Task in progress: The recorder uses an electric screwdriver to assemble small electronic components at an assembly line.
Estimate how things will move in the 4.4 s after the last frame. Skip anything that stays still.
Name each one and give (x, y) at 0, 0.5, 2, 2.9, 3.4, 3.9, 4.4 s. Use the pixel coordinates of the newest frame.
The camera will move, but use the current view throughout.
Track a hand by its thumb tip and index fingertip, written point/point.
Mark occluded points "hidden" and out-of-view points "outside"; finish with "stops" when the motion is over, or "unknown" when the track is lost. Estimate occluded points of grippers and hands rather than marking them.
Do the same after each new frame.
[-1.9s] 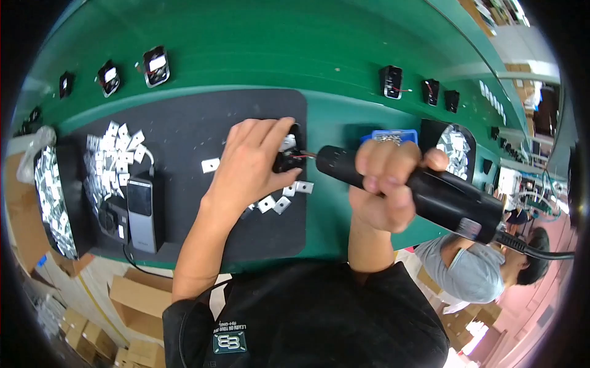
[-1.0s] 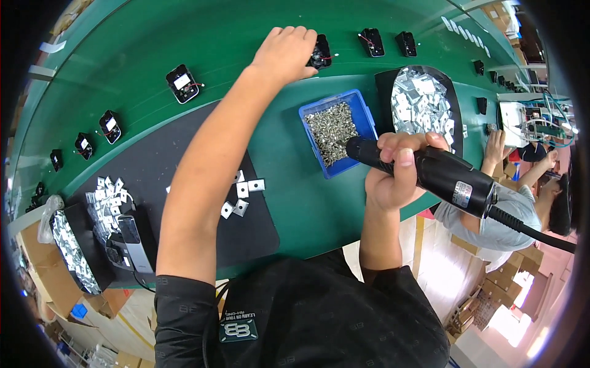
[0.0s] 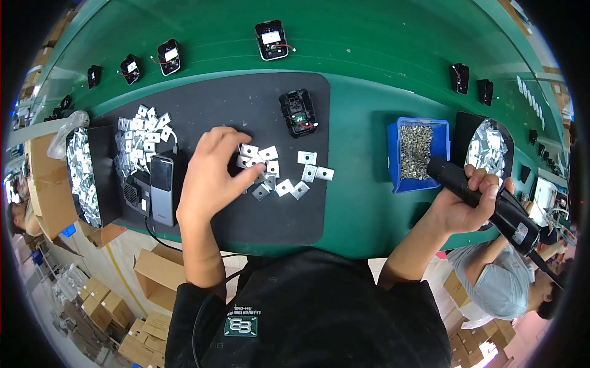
black electric screwdriver: (482, 202) (482, 199) (499, 242) (489, 248) (468, 255) (461, 253) (452, 245)
square metal plate with hole: (246, 162) (253, 158) (298, 107) stops
left hand: (253, 167)/(247, 142) (253, 165)/(253, 154) (426, 181)/(435, 161) (361, 196)/(373, 187) (343, 197)/(356, 191) (334, 191)/(347, 192) (330, 185)/(344, 192)
right hand: (492, 191)/(508, 179) (492, 188)/(508, 178) (514, 261)/(531, 242) (506, 289)/(531, 255) (474, 301)/(519, 268) (465, 307)/(511, 267) (448, 297)/(498, 264)

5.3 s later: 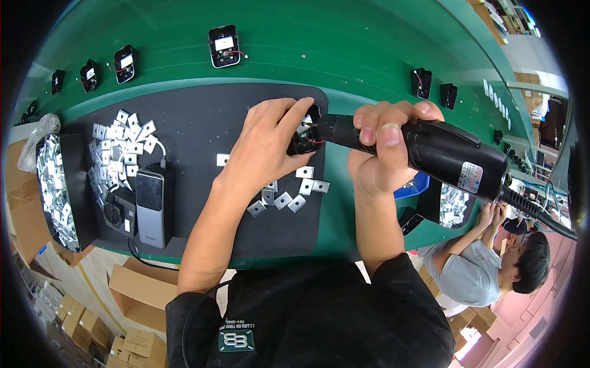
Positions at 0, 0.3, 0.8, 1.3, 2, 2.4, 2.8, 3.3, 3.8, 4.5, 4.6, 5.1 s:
black electric screwdriver: (415, 147) (412, 145) (417, 155) (411, 159) (387, 158) (378, 157) (396, 159) (469, 204) (485, 222) (467, 204) stops
black plastic housing with wires: (305, 130) (305, 129) (307, 130) (306, 128) (301, 131) (300, 133) (301, 132) (302, 56) (291, 52) stops
black plastic housing with wires: (421, 83) (421, 83) (421, 83) (421, 83) (421, 83) (421, 83) (421, 83) (421, 83) (388, 68) (301, 143) stops
square metal plate with hole: (305, 123) (307, 122) (308, 120) (307, 119) hidden hidden hidden (292, 53) (268, 47) stops
left hand: (304, 149)/(310, 101) (306, 149)/(312, 102) (306, 148)/(312, 103) (306, 148)/(312, 101) (302, 148)/(310, 101) (306, 151)/(312, 105) (307, 150)/(314, 102) (289, 79)/(297, 30) (392, 87)/(407, 51) (276, 170)/(290, 114) (258, 175)/(260, 141) (262, 179)/(258, 174)
right hand: (381, 126)/(422, 104) (362, 123)/(407, 110) (350, 140)/(403, 96) (346, 143)/(388, 123) (339, 158)/(386, 129) (342, 165)/(380, 129) (357, 163)/(417, 103) (447, 188)/(474, 171) (479, 219)/(497, 206) (464, 196)/(483, 183) stops

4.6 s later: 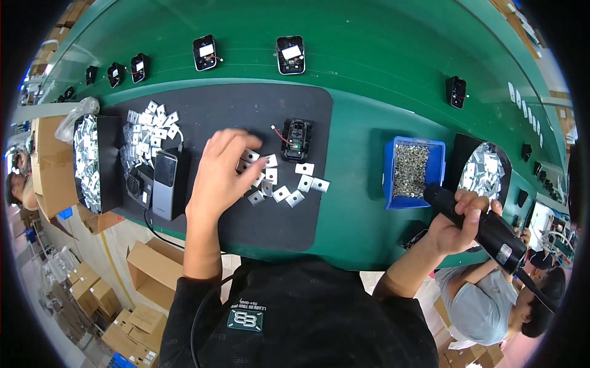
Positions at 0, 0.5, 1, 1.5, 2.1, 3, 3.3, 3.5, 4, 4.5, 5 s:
black electric screwdriver: (476, 224) (473, 222) (476, 234) (482, 247) (465, 265) (440, 267) (431, 253) (430, 208) (394, 162) (391, 159) (379, 162)
square metal plate with hole: (270, 161) (265, 166) (299, 138) stops
left hand: (260, 167)/(261, 134) (265, 172)/(261, 166) (289, 143)/(289, 134) (296, 143)/(308, 114) (360, 210)/(370, 200) (315, 194)/(338, 192) (308, 201)/(308, 154) (276, 160)/(268, 106) (297, 166)/(307, 113) stops
right hand: (473, 215)/(497, 202) (470, 214)/(494, 200) (476, 229)/(499, 213) (489, 257)/(513, 236) (471, 295)/(502, 267) (443, 314)/(486, 284) (425, 310)/(476, 269) (410, 194)/(470, 155) (339, 132)/(390, 107) (339, 132)/(387, 110) (317, 139)/(358, 124)

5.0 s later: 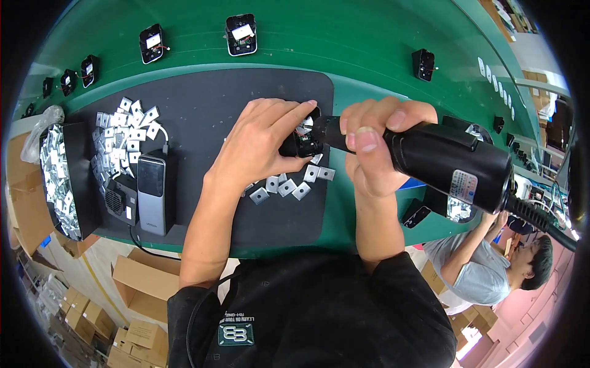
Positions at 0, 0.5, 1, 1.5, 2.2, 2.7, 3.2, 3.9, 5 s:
black electric screwdriver: (417, 153) (417, 154) (479, 209) (486, 207) (479, 195) (479, 191) (478, 193) (484, 210) (477, 230)
black plastic housing with wires: (306, 134) (306, 132) (288, 52) (270, 45) stops
black plastic housing with wires: (423, 64) (423, 64) (423, 64) (423, 64) (287, 127) stops
square metal plate with hole: (305, 125) (304, 124) (286, 45) (265, 44) stops
square metal plate with hole: hidden hidden hidden hidden hidden (250, 153) (274, 131) (288, 121) (288, 121)
left hand: (300, 152)/(315, 105) (303, 152)/(314, 102) (283, 74)/(295, 25) (406, 71)/(422, 37) (280, 156)/(300, 103) (243, 165)/(242, 147) (269, 137)/(263, 130) (278, 129)/(291, 89) (369, 188)/(374, 175)
right hand: (351, 130)/(395, 116) (338, 137)/(383, 103) (463, 183)/(485, 176) (469, 184)/(487, 178) (474, 188)/(489, 171) (483, 186)/(493, 170) (480, 189)/(492, 171) (488, 211)/(503, 191) (477, 259)/(503, 231)

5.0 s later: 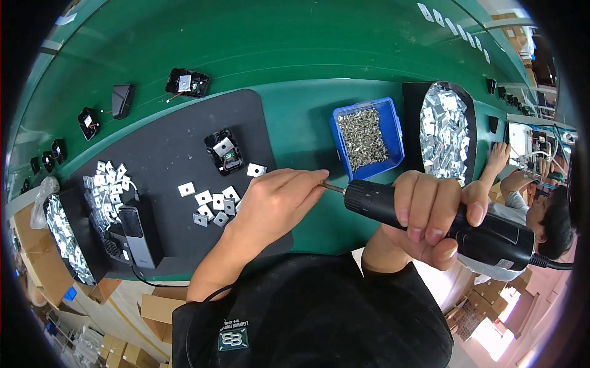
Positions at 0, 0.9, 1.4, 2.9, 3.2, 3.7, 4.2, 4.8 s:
black electric screwdriver: (441, 219) (421, 208) (344, 173) (282, 152) (288, 151) (399, 163) (436, 159) (447, 153)
black plastic housing with wires: (225, 152) (225, 152) (228, 152) (233, 153) (233, 154) (232, 154) (214, 109) (195, 75)
square metal plate with hole: (224, 147) (224, 147) (225, 148) (231, 148) (230, 149) (232, 148) (212, 101) (196, 70)
left hand: (320, 190)/(320, 176) (305, 192)/(299, 180) (233, 177)/(216, 130) (245, 174)/(231, 128) (245, 174)/(231, 127) (246, 176)/(232, 128) (225, 127)/(204, 84) (233, 156)/(215, 123)
right hand: (446, 257)/(481, 212) (426, 242)/(462, 193) (301, 191)/(352, 133) (245, 174)/(259, 124) (246, 169)/(272, 127) (417, 197)/(467, 131) (414, 145)/(439, 127) (451, 144)/(460, 126)

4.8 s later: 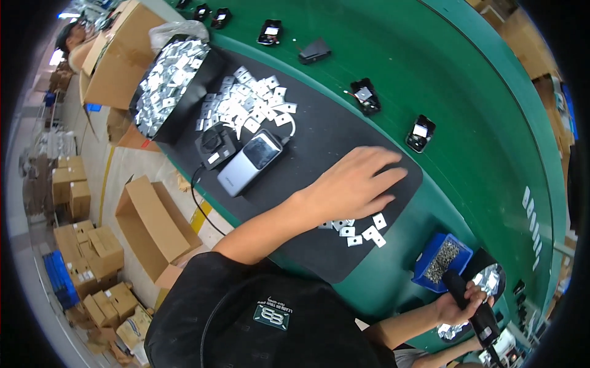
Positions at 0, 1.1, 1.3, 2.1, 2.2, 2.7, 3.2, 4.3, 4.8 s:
black electric screwdriver: (472, 305) (467, 308) (464, 313) (464, 309) (465, 308) (463, 311) (463, 310) stops
small bunch of square metal plates: (355, 228) (361, 196) (357, 192) (330, 180) stops
left hand: (386, 199)/(404, 172) (373, 217)/(392, 201) (353, 197)/(372, 185) outside outside (307, 330)/(296, 355) (240, 268)/(227, 265) (227, 249)/(219, 237) (208, 244)/(205, 227)
right hand: (479, 301)/(491, 296) (466, 301)/(484, 300) (462, 304)/(480, 303) (460, 292)/(478, 293) (462, 293)/(480, 293) (460, 299)/(479, 299) (465, 304)/(484, 302) (460, 304)/(480, 302) (459, 302)/(479, 301)

